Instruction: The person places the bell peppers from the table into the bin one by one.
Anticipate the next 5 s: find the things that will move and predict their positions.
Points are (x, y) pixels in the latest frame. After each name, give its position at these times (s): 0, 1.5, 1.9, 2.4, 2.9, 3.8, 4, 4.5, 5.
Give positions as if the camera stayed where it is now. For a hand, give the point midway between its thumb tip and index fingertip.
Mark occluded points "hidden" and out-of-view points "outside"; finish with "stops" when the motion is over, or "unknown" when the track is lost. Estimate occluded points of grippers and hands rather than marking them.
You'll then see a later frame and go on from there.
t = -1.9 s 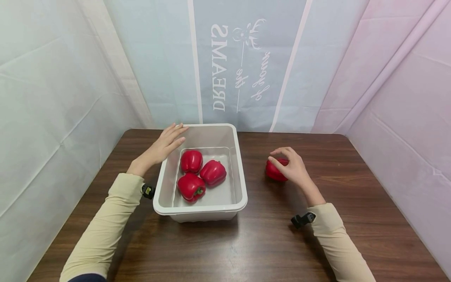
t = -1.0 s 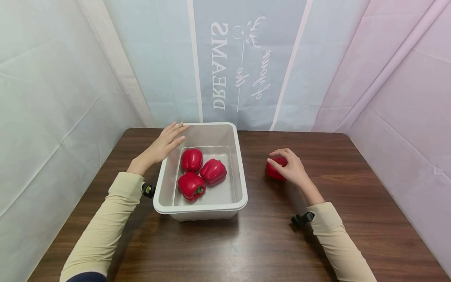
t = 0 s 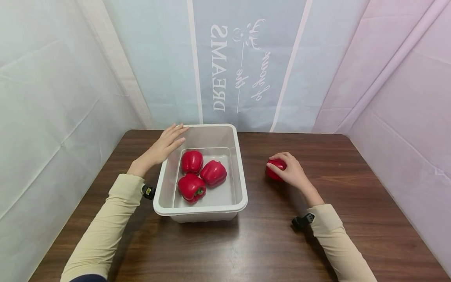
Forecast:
red bell pepper: (277, 170) (276, 168) (276, 168) (277, 167) (278, 166) (276, 163) (275, 162) (274, 161) (272, 159)

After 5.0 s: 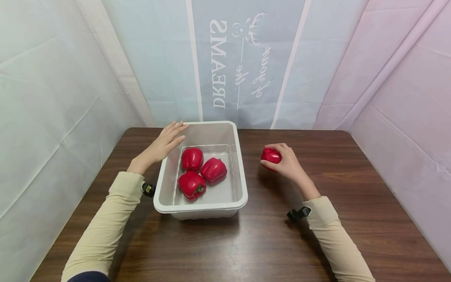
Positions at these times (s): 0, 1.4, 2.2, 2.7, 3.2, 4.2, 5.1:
red bell pepper: (272, 157) (268, 154) (267, 153) (266, 151) (265, 150) (263, 148) (261, 147)
right hand: (268, 155) (265, 152) (263, 150) (261, 149) (261, 148) (259, 147) (257, 145)

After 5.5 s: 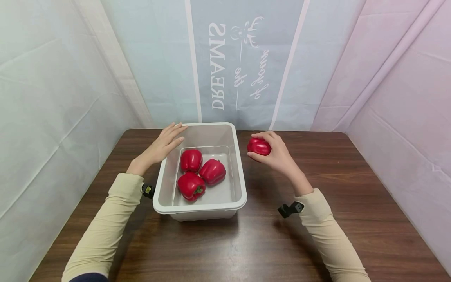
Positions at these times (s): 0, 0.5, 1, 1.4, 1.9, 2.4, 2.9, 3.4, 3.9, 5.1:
red bell pepper: (259, 146) (258, 146) (258, 146) (257, 144) (255, 142) (252, 140) (249, 140) (247, 140) (243, 139) (238, 137)
right hand: (255, 145) (253, 144) (253, 144) (251, 143) (249, 141) (247, 139) (243, 138) (241, 139) (237, 138) (231, 136)

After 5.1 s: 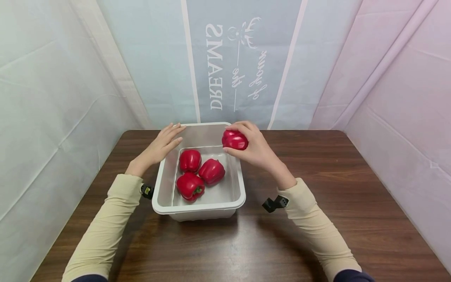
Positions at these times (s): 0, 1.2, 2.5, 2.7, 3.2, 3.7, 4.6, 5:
red bell pepper: (235, 140) (229, 144) (221, 146) (220, 147) (216, 197) stops
right hand: (229, 140) (221, 143) (213, 146) (212, 147) (213, 147) (215, 149) (220, 150) (223, 149)

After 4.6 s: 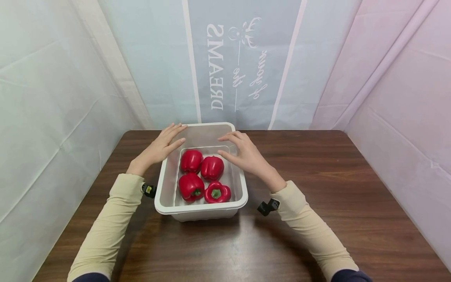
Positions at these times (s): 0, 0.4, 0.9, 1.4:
right hand: (222, 148) (224, 147) (226, 145) (231, 138)

